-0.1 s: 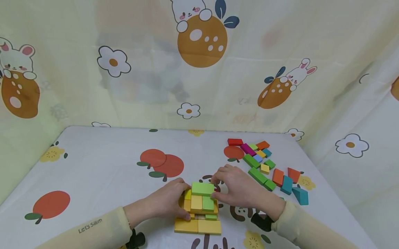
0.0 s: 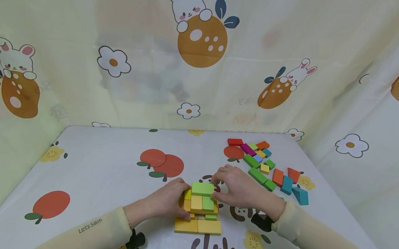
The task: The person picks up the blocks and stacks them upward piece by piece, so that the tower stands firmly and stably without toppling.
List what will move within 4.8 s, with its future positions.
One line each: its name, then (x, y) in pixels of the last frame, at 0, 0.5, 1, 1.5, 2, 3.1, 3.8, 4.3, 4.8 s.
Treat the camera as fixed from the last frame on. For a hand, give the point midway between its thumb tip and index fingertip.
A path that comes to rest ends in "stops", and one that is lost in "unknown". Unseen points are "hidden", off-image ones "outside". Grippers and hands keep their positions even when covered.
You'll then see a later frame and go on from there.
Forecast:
green rectangular block: (251, 161) (251, 161) (250, 161) (246, 161) (235, 168) (202, 199) stops
right hand: (218, 189) (250, 160) (262, 166) (257, 167) (245, 170) (218, 199) (217, 196) stops

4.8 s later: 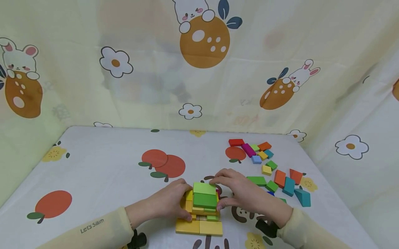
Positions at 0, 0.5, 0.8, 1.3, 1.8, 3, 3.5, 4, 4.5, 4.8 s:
left hand: (200, 203) (200, 203) (200, 203) (200, 203) (200, 203) (200, 203) (201, 192) stops

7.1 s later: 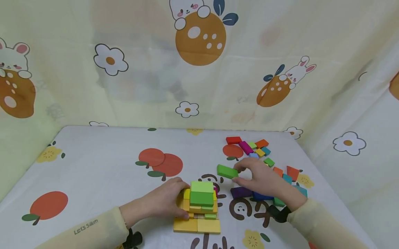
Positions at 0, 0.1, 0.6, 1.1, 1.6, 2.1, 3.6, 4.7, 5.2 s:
green rectangular block: (228, 172) (218, 175) (202, 184) stops
left hand: (197, 201) (197, 201) (197, 200) (197, 200) (197, 201) (196, 200) (211, 202) (209, 204) (193, 199)
right hand: (239, 175) (230, 178) (215, 185) (215, 186) (215, 186) (221, 181) (224, 193) (221, 186) (230, 172)

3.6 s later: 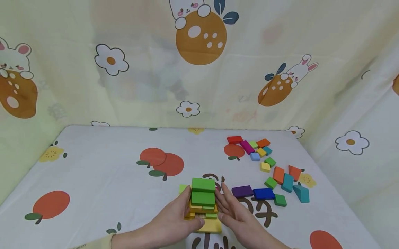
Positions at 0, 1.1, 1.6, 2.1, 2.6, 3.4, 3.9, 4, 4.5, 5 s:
magenta rectangular block: (247, 147) (247, 147) (247, 147) (247, 147) (247, 147) (247, 147) (247, 146) (246, 146) (244, 153) (234, 177)
left hand: (212, 202) (210, 204) (194, 198) (198, 199) stops
right hand: (225, 193) (222, 186) (231, 171) (225, 187) (219, 198) (230, 186) (254, 153) (254, 154) (255, 159) (245, 178)

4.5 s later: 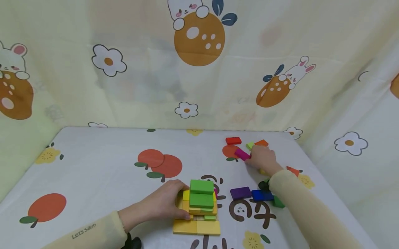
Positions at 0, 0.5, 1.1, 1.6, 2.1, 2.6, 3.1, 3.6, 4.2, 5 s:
magenta rectangular block: (243, 154) (232, 179) (233, 170) (205, 199) stops
right hand: (254, 160) (244, 179) (245, 173) (222, 199) (220, 201) (220, 201) (217, 194) (216, 194) (246, 187) (250, 187)

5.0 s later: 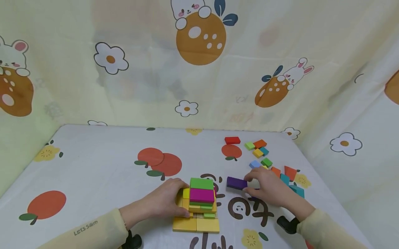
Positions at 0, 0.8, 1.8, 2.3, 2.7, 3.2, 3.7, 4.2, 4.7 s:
dark purple rectangular block: (237, 183) (204, 180) stops
dark blue rectangular block: hidden hidden hidden hidden hidden (259, 193) (247, 202) (243, 206) (235, 189)
right hand: (248, 185) (218, 180) (217, 181) (217, 181) (226, 173) (264, 191) (256, 202) (254, 207) (248, 192)

